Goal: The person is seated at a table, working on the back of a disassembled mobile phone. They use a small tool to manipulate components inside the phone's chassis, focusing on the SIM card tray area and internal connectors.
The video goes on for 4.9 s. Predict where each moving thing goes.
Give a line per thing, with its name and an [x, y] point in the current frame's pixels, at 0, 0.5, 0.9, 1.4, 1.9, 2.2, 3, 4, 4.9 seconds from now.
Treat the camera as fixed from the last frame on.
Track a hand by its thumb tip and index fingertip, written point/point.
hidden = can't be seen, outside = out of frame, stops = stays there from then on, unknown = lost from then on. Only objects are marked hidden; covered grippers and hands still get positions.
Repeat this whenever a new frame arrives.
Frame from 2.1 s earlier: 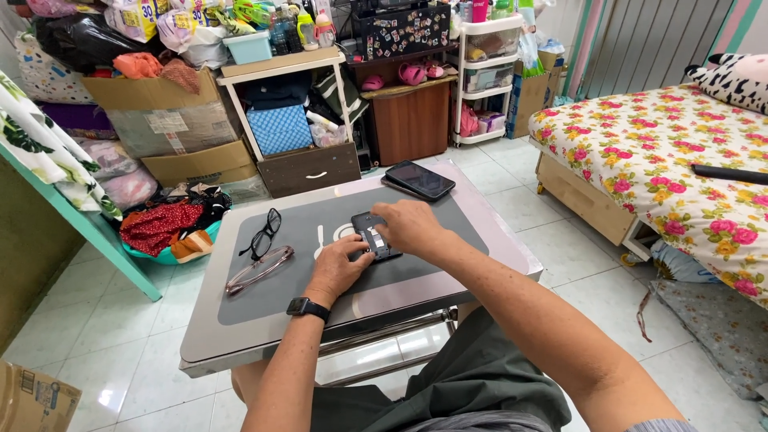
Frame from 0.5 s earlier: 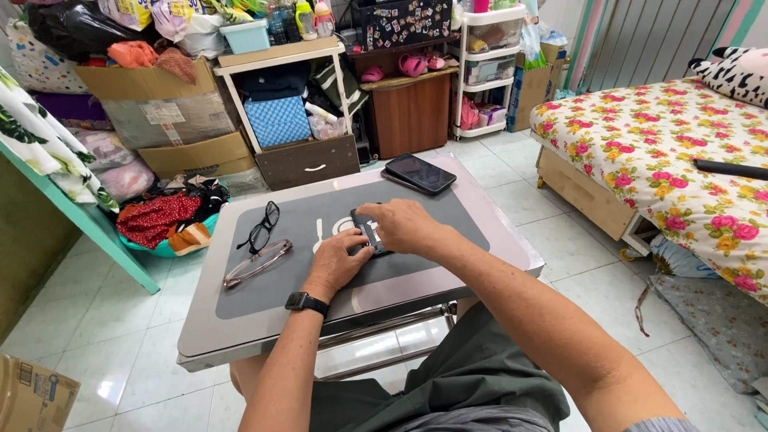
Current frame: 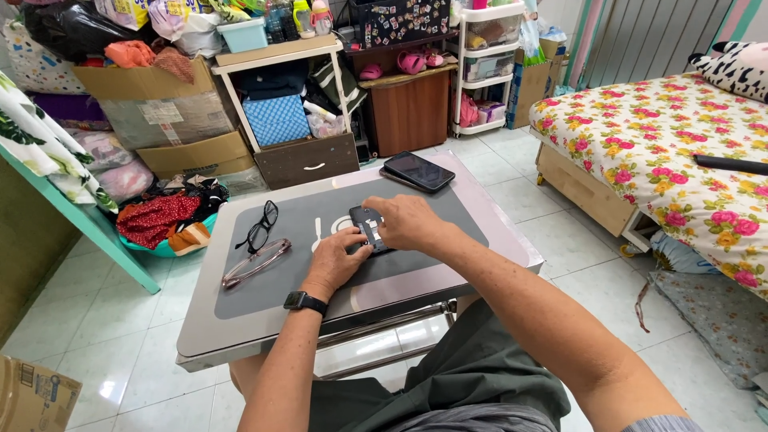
right hand: [382, 223]/[366, 206] [383, 218]/[366, 204] [384, 217]/[364, 206] [385, 224]/[357, 213] [386, 228]/[388, 223] [379, 215]/[389, 214] [374, 229]/[355, 205] [379, 222]/[368, 208] [374, 224]/[360, 202]

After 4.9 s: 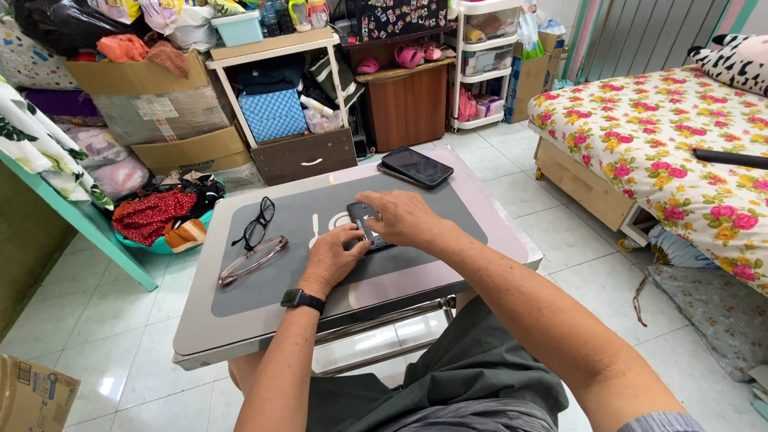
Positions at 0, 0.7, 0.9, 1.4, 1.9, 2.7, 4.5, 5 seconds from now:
left hand: [370, 240]/[367, 232] [368, 240]/[367, 232] [369, 240]/[367, 232] [370, 240]/[367, 232] [369, 240]/[367, 232] [369, 240]/[366, 232] [566, 373]/[557, 376] [500, 395]/[496, 396]
right hand: [372, 220]/[357, 198] [382, 217]/[359, 200] [377, 215]/[366, 200] [375, 216]/[362, 197] [380, 219]/[359, 205] [381, 222]/[361, 210] [389, 216]/[368, 199] [382, 213]/[364, 195]

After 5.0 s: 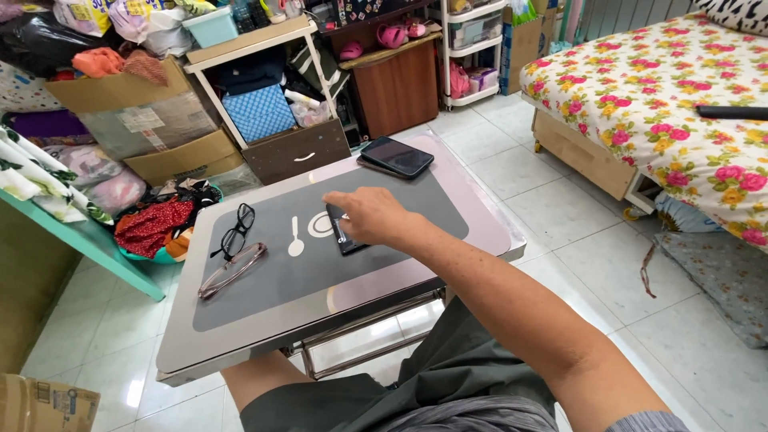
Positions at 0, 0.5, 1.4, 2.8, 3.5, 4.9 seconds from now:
left hand: [476, 399]/[477, 399] outside [356, 267]/[336, 247] [355, 264]/[345, 247] stops
right hand: [348, 219]/[328, 201] [350, 220]/[328, 204] [346, 224]/[328, 204] [352, 221]/[332, 202] [348, 214]/[333, 197] [356, 205]/[347, 201]

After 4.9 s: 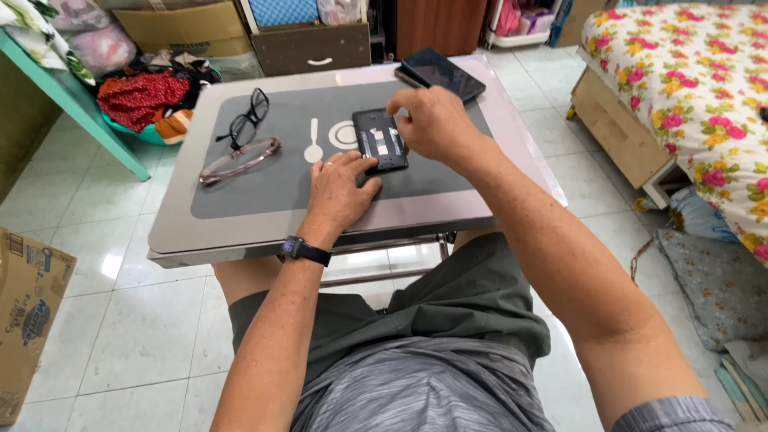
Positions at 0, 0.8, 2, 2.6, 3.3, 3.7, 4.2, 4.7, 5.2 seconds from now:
right hand: [402, 116]/[392, 109] [402, 127]/[380, 96] [396, 134]/[368, 107] [398, 129]/[379, 111] [398, 133]/[383, 105] [404, 123]/[396, 107] [399, 132]/[375, 113] [412, 135]/[379, 97] [403, 130]/[385, 96]

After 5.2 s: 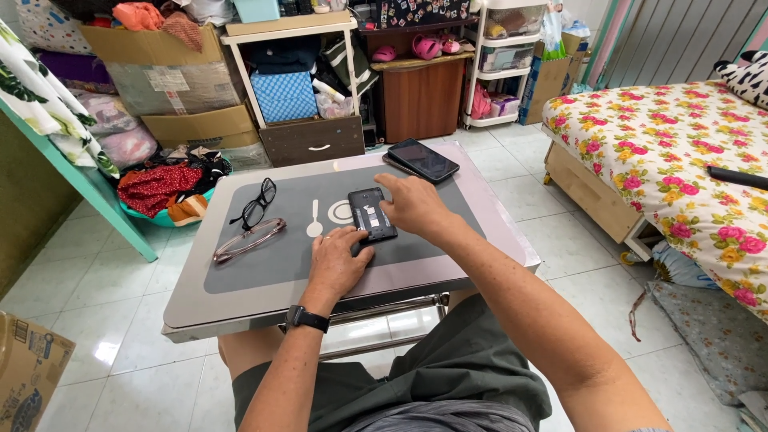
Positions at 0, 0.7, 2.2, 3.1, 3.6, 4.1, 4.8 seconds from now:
right hand: [389, 202]/[372, 176] [385, 207]/[388, 201] [393, 201]/[375, 188] [391, 205]/[377, 189] [388, 206]/[386, 195] [389, 201]/[376, 187] [391, 201]/[375, 192]

